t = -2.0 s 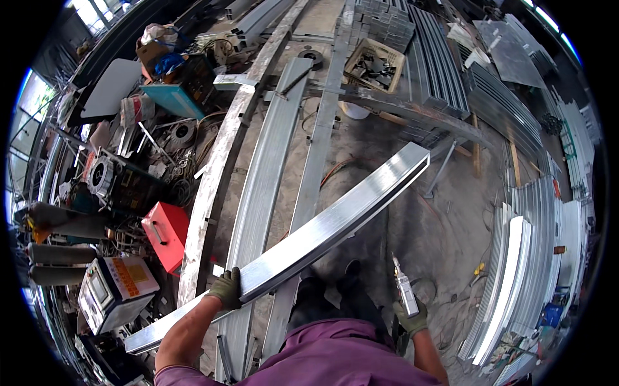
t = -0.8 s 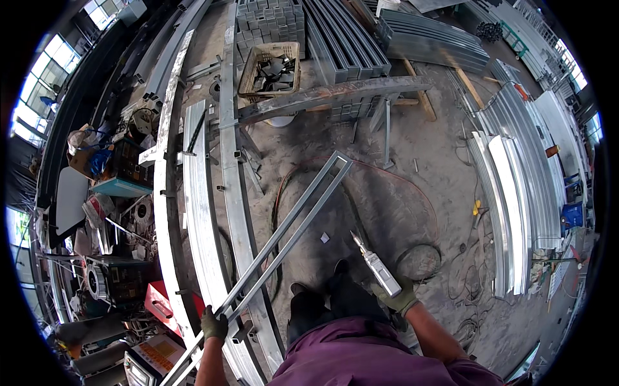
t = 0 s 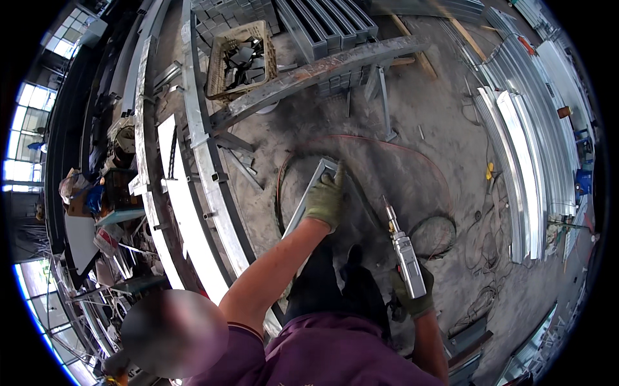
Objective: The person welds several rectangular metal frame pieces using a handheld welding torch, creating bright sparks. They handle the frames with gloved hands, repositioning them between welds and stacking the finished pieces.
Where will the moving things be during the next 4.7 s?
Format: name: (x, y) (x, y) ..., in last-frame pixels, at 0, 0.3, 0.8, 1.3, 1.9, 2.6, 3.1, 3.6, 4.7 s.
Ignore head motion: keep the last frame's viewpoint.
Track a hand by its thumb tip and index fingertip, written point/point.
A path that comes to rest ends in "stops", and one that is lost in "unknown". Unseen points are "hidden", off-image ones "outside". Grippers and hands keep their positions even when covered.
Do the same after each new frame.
silver handheld welding torch: (406, 259) (393, 253) (373, 235) (371, 215) (369, 200) stops
left hand: (347, 197)/(339, 161) (342, 194)/(339, 163) (341, 195)/(338, 167) (342, 199)/(339, 173) (349, 200)/(344, 197) (349, 203)/(342, 198) (350, 203)/(343, 197) (350, 203)/(343, 199) (354, 200)/(350, 199)
right hand: (394, 273)/(399, 270) (378, 267)/(386, 262) (360, 249)/(368, 247) (356, 235)/(364, 229) (356, 222)/(362, 211) (357, 218)/(363, 205) (356, 217)/(364, 206) (356, 218)/(365, 206) (360, 219)/(371, 207)

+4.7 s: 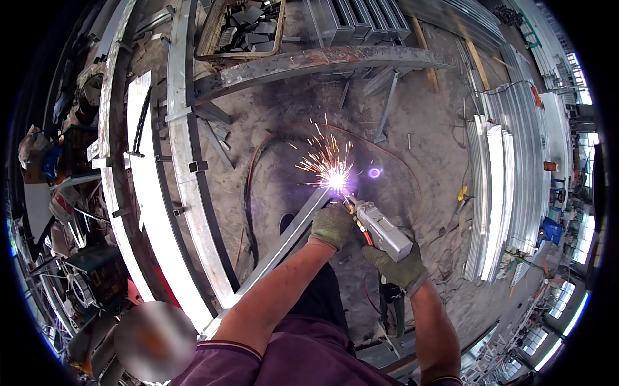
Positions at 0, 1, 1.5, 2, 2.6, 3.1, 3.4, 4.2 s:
silver handheld welding torch: (379, 228) (381, 234) (404, 242) (366, 247) (361, 245) stops
left hand: (348, 215)/(342, 211) (342, 219)/(340, 205) (353, 293)/(360, 273) (359, 308)/(361, 301) (357, 306)/(359, 298) stops
right hand: (366, 253)/(375, 237) (368, 260)/(376, 244) (375, 255)/(380, 252) (348, 263)/(354, 260) (343, 261)/(350, 257) stops

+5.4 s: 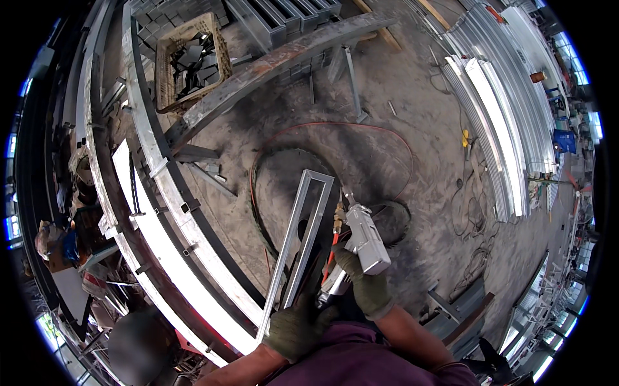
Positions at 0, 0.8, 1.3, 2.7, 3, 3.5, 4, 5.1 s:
long rectangular steel frame: (289, 267) (291, 272) (284, 281) (274, 284) stops
silver handheld welding torch: (365, 236) (517, 142) (475, 89) (374, 128) (372, 129) (372, 131) stops
left hand: (335, 312)/(312, 298) (300, 277)/(265, 253) (310, 265)/(269, 252) (290, 264)/(263, 257) stops
right hand: (339, 252)/(339, 246) (495, 176)/(500, 153) (485, 116)/(477, 99) (399, 139)/(390, 136) (400, 140)/(390, 138) (399, 143)/(390, 140) stops

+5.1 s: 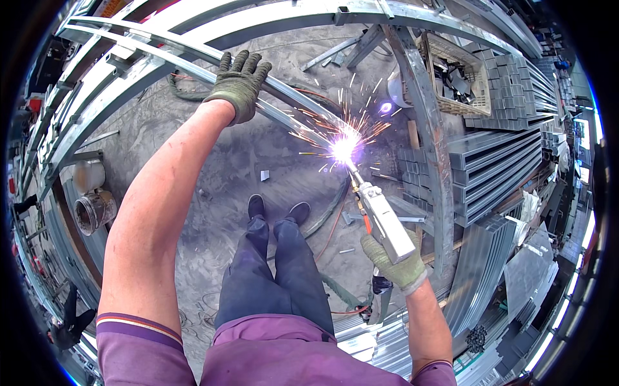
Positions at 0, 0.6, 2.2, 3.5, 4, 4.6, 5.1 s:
long rectangular steel frame: (221, 71) (221, 72) (215, 72) (241, 50) stops
silver handheld welding torch: (383, 219) (383, 222) (358, 254) (361, 209) (361, 196) (365, 193) (366, 191)
left hand: (245, 95)/(266, 64) (246, 93)/(265, 64) (245, 109)/(257, 71) (262, 81)/(274, 56) stops
right hand: (365, 246)/(371, 233) (365, 248)/(372, 237) (342, 274)/(349, 262) (336, 213)/(344, 210) (336, 200)/(345, 195) stops

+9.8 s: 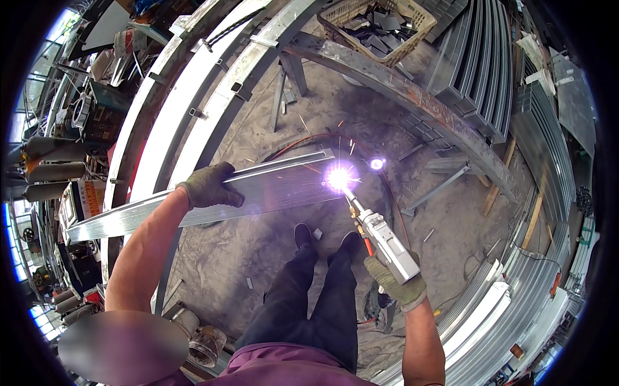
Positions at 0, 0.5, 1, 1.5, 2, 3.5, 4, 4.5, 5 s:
long rectangular steel frame: (205, 199) (206, 199) (206, 200) (205, 200) (206, 199) (206, 215) (206, 224) (201, 215) (212, 223)
silver handheld welding torch: (386, 242) (385, 245) (384, 248) (383, 250) (384, 253) (384, 275) (388, 277) (390, 277) (393, 282)
left hand: (240, 204)/(234, 178) (241, 204)/(235, 178) (238, 204)/(234, 176) (237, 204)/(233, 177) (237, 203)/(232, 176) (241, 224)/(234, 189) (242, 237)/(231, 205) (248, 214)/(244, 194) (256, 231)/(250, 193)
right hand: (368, 265)/(372, 251) (367, 267)/(372, 256) (367, 269)/(372, 259) (367, 272)/(372, 260) (367, 275)/(372, 263) (369, 292)/(377, 284) (374, 295)/(381, 286) (375, 294)/(379, 281) (376, 298)/(383, 288)

